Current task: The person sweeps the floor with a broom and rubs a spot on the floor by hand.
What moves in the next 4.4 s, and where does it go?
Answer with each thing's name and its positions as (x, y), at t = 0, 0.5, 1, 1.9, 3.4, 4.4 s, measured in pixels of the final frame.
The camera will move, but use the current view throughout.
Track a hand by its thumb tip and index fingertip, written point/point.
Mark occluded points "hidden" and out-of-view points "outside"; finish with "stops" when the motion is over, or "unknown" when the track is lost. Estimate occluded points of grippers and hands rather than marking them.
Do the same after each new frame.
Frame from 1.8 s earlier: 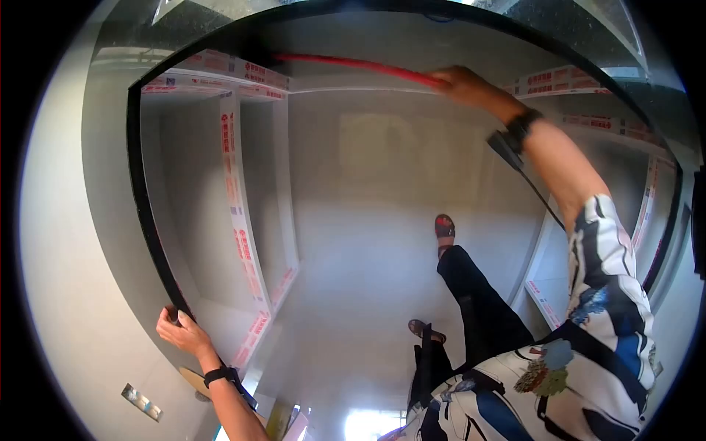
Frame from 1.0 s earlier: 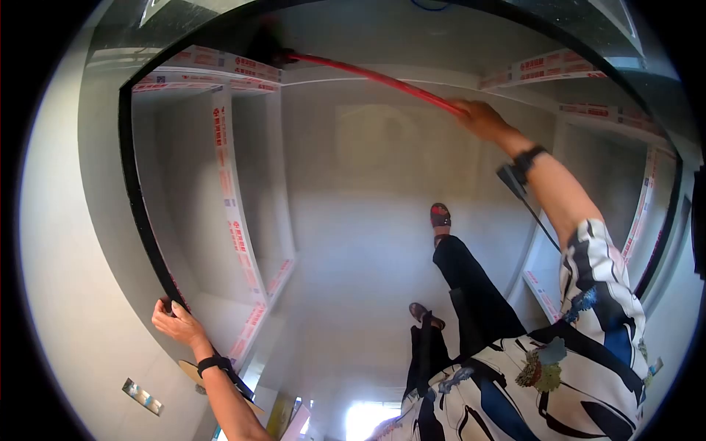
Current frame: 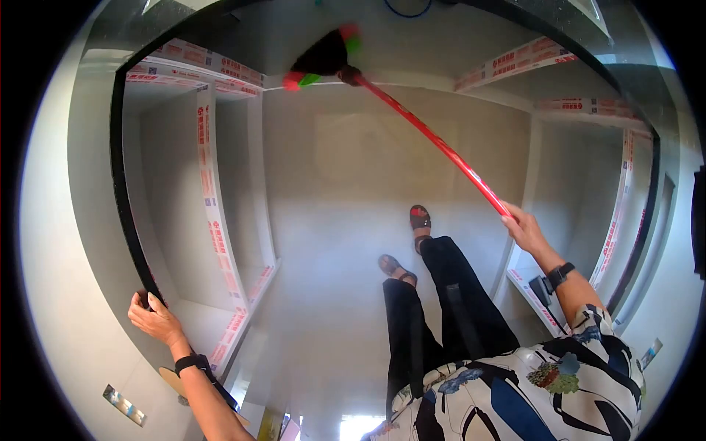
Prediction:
red-handled broom: (417, 122) (415, 134) (413, 111) (464, 211) (287, 203) (373, 197)
right hand: (504, 218)/(500, 203) (473, 219)/(470, 205) (455, 174)/(455, 166) (512, 312)/(510, 302) (348, 227)/(342, 213) (479, 255)/(474, 241)

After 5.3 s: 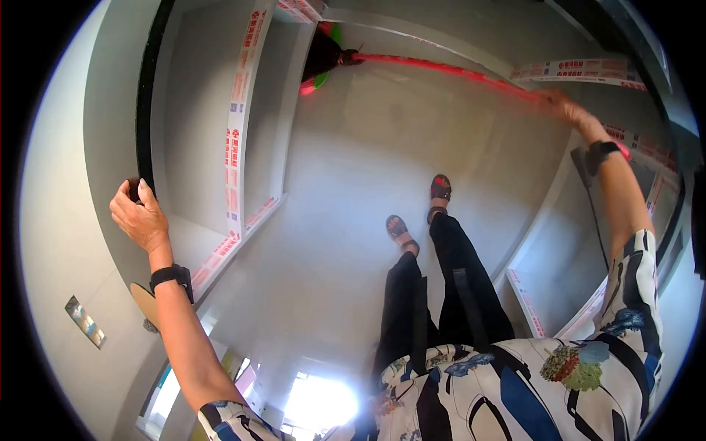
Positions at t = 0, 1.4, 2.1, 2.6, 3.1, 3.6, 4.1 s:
red-handled broom: (441, 66) (419, 131) (417, 170) (325, 154) (341, 195) (340, 199) (410, 183)
right hand: (533, 99)/(529, 90) (460, 136)/(464, 128) (501, 205)/(501, 194) (368, 188)/(367, 175) (423, 240)/(417, 221) (410, 232)/(406, 215) (483, 248)/(481, 236)

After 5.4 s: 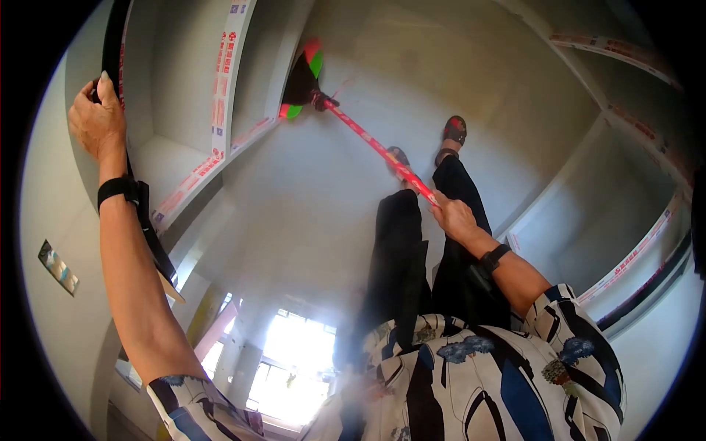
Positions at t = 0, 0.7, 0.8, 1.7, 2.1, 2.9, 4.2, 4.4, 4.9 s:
red-handled broom: (373, 143) (381, 145) (402, 150) (347, 60) (319, 8) (282, 108) (439, 110) (401, 82) outside
right hand: (433, 209)/(436, 190) (441, 207)/(443, 194) (466, 213)/(467, 202) (415, 117)/(416, 116) (356, 41)/(365, 45) (323, 138)/(329, 133) (555, 307)/(556, 285) (538, 255)/(537, 229) (383, 7)/(385, 8)

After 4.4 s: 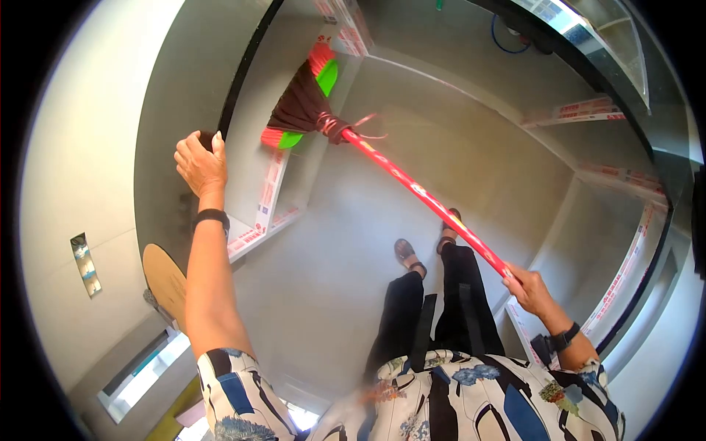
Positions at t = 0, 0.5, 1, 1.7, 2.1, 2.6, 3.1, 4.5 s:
red-handled broom: (408, 183) (344, 98) (404, 100) (364, 100) (345, 109) (363, 189) (321, 148) (386, 282)
left hand: (217, 134)/(197, 133) (216, 134)/(197, 134) (216, 134)/(197, 134) (217, 134)/(197, 133) (216, 134)/(197, 134) (217, 135)/(196, 133) (343, 273)/(340, 260) (359, 349)/(362, 351)
right hand: (507, 280)/(503, 264) (399, 139)/(400, 138) (481, 153)/(490, 154) (422, 145)/(430, 143) (394, 152)/(401, 148) (444, 255)/(446, 247) (365, 187)/(372, 183) (493, 354)/(499, 344)

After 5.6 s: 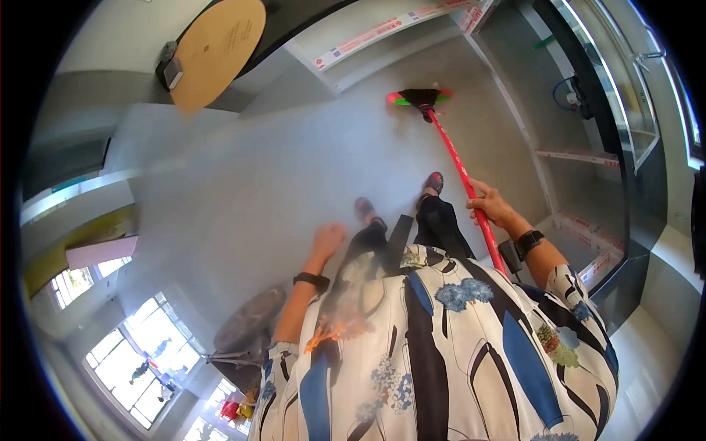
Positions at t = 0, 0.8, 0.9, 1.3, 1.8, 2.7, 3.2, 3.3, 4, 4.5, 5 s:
red-handled broom: (457, 161) (355, 168) (367, 159) (403, 130) (443, 83) (311, 172) (421, 166) (445, 162) (404, 147) (464, 125) (432, 140)
left hand: (343, 227)/(341, 229) (316, 219)/(327, 220) (320, 230)/(331, 230) (350, 219)/(356, 202) (422, 107)/(423, 106) (250, 263)/(256, 252) (333, 212)/(344, 202) (373, 196)/(382, 194) (318, 228)/(326, 219) (416, 171)/(417, 166) (385, 188)/(390, 181)
right hand: (470, 204)/(469, 181) (339, 200)/(337, 191) (361, 203)/(350, 185) (380, 175)/(380, 169) (439, 93)/(438, 90) (288, 216)/(287, 212) (393, 188)/(396, 185) (421, 180)/(423, 179) (359, 188)/(358, 185) (440, 145)/(442, 144) (415, 155)/(418, 154)

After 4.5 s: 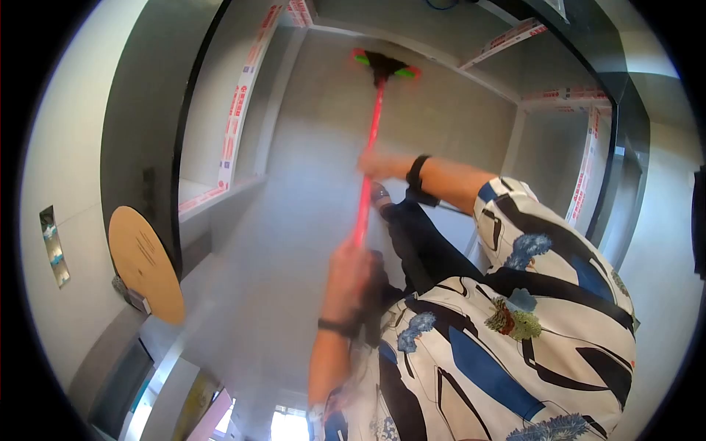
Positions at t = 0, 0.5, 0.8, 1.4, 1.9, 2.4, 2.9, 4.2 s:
red-handled broom: (372, 143) (359, 178) (321, 267) (324, 301) (292, 310) (281, 273) (313, 314) (325, 265)
left hand: (364, 246)/(363, 232) (355, 267)/(355, 253) (321, 356)/(322, 346) (309, 386)/(307, 371) (285, 401)/(284, 385) (287, 360)/(289, 346) (324, 401)/(320, 389) (320, 346)/(320, 329)
right hand: (370, 172)/(371, 170) (359, 194)/(360, 190) (328, 296)/(327, 288) (332, 321)/(329, 317) (301, 332)/(299, 328) (297, 286)/(295, 283) (329, 339)/(327, 336) (332, 262)/(332, 257)

